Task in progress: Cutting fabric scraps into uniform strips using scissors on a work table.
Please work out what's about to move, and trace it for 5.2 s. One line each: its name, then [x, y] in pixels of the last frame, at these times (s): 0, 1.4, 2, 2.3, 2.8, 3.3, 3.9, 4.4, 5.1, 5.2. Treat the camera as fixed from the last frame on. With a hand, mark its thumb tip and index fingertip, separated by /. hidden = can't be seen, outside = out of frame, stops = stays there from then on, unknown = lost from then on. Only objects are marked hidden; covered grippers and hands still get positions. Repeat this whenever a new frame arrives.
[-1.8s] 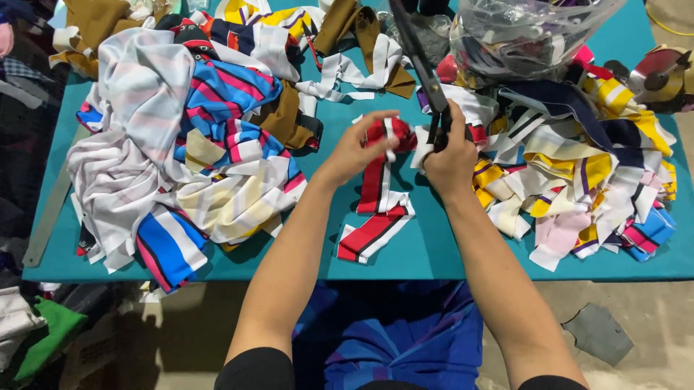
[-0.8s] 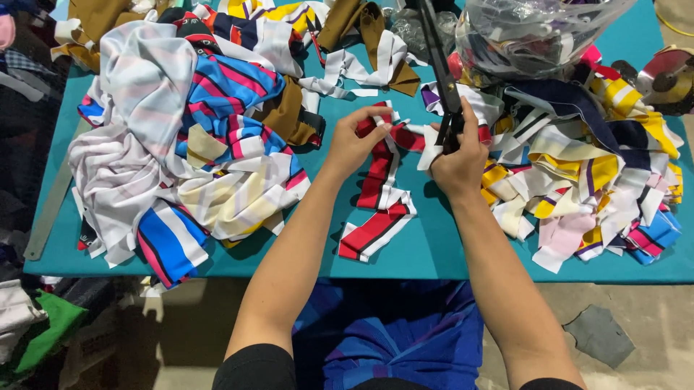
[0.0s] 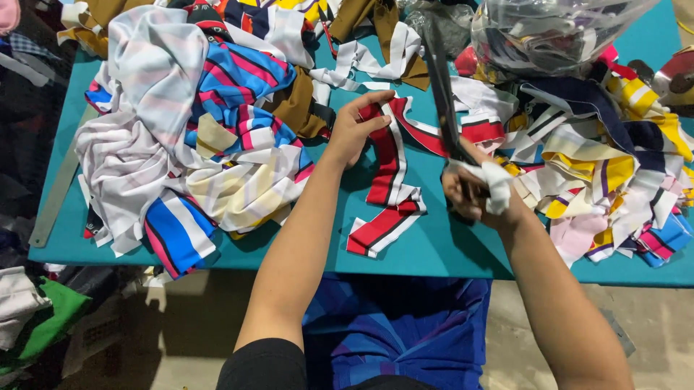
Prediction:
large black scissors: [451, 141] [416, 192] [407, 169] [409, 170] [405, 171] [409, 161] stops
left hand: [391, 119]/[390, 91] [384, 113]/[372, 72] [394, 126]/[378, 72] [396, 130]/[383, 73] [393, 120]/[382, 73] [379, 109]/[369, 66] [385, 114]/[369, 68] stops
right hand: [456, 174]/[469, 148] [435, 211]/[424, 220] [409, 183]/[397, 214] [412, 195]/[397, 201] [413, 200]/[391, 196] [422, 212]/[412, 169] [422, 205]/[403, 167] [427, 207]/[404, 169] [427, 206]/[404, 169] [431, 202]/[405, 170]

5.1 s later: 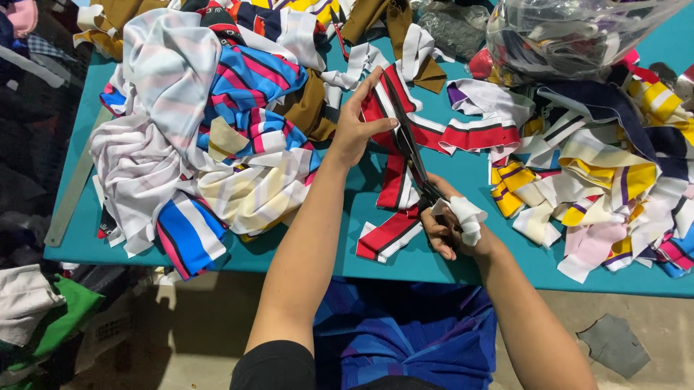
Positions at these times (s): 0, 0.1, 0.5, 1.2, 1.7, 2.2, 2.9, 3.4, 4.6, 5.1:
left hand: [396, 119]/[381, 71] [396, 119]/[382, 71] [394, 118]/[380, 71] [396, 123]/[382, 71] [385, 104]/[377, 70] [388, 115]/[376, 73] [396, 119]/[378, 70] [397, 120]/[376, 69] [390, 112]/[375, 68] [396, 118]/[378, 69]

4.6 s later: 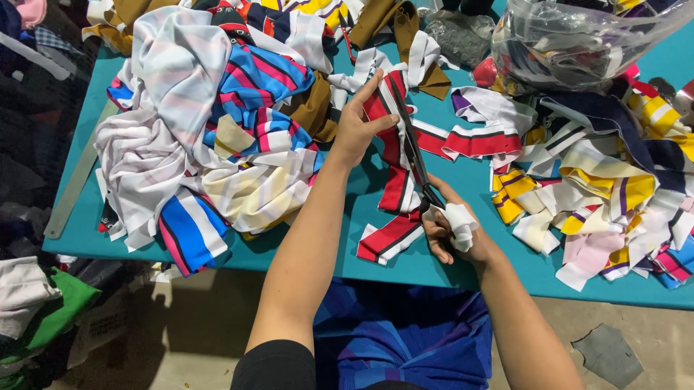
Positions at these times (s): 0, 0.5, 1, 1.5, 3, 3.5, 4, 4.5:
left hand: [396, 116]/[382, 73] [402, 122]/[386, 73] [394, 115]/[385, 76] [391, 116]/[383, 77] [391, 116]/[382, 74] [380, 110]/[379, 73] [393, 118]/[384, 73] [396, 121]/[384, 72]

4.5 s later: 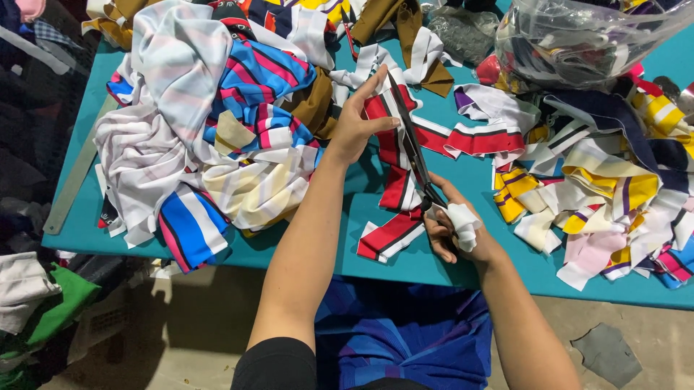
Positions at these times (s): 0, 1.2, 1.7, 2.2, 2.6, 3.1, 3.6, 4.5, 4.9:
left hand: [399, 118]/[386, 69] [387, 105]/[385, 70] [384, 88]/[387, 97] [382, 94]/[394, 86] [380, 93]/[395, 84] [392, 92]/[391, 85] [387, 94]/[391, 90] [391, 98]/[401, 97] [392, 99]/[399, 96]
right hand: [437, 213]/[420, 175] [437, 213]/[420, 175] [437, 214]/[421, 175] [436, 214]/[422, 175] [434, 214]/[422, 174] [434, 215]/[423, 174] [431, 215]/[421, 174] [430, 213]/[421, 173] [422, 222]/[420, 168]

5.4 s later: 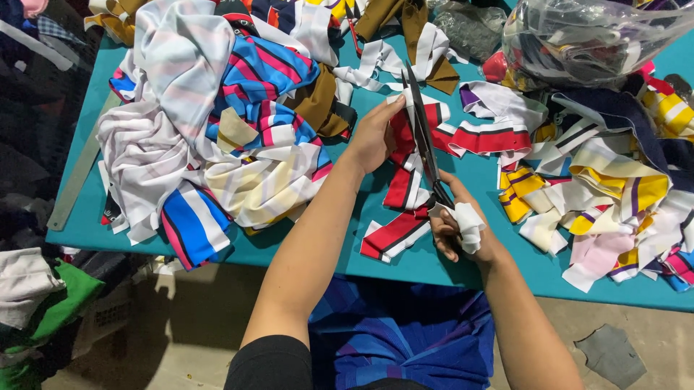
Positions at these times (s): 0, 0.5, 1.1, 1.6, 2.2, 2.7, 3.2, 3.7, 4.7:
large black scissors: [429, 160] [427, 160] [461, 140] [471, 131] stops
red, black and white striped fabric strip: [404, 175] [403, 176] [404, 178] [404, 176] [408, 191] [403, 198] [406, 188] [405, 182] [404, 178]
left hand: [403, 100]/[410, 96] [406, 102]/[408, 100] [424, 112]/[422, 116] [420, 118]/[422, 117] [449, 161]/[439, 152] [427, 171]/[430, 165] [439, 145]/[443, 140] [427, 131]/[434, 121] [417, 122]/[426, 117]
right hand: [425, 218]/[427, 165] [426, 215]/[432, 165] [465, 190]/[470, 158] [554, 157]/[650, 118] [488, 103]/[511, 83] [422, 96]/[438, 77] [482, 146]/[488, 106] [424, 154]/[448, 110] [475, 124]/[504, 100]

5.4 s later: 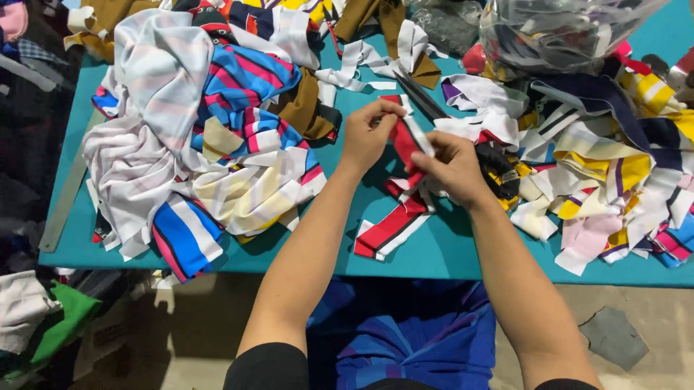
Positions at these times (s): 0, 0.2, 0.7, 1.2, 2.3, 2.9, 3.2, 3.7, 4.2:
red, black and white striped fabric strip: [416, 173] [401, 178] [413, 179] [415, 177] [434, 172] [424, 174] [414, 177] [427, 162] [399, 158]
left hand: [391, 115]/[406, 112] [369, 106]/[384, 106] [401, 128]/[411, 84] [377, 114]/[394, 104] [431, 127]/[406, 75] [414, 126]/[419, 148] [428, 118]/[432, 131] [407, 79]/[422, 96] [334, 88]/[333, 89]
right hand: [404, 159]/[405, 151] [408, 172]/[402, 165] [433, 135]/[428, 109] [419, 158]/[418, 156] [423, 151]/[417, 119] [424, 145]/[421, 119] [419, 147]/[432, 114] [414, 163]/[422, 170] [413, 164]/[406, 160]

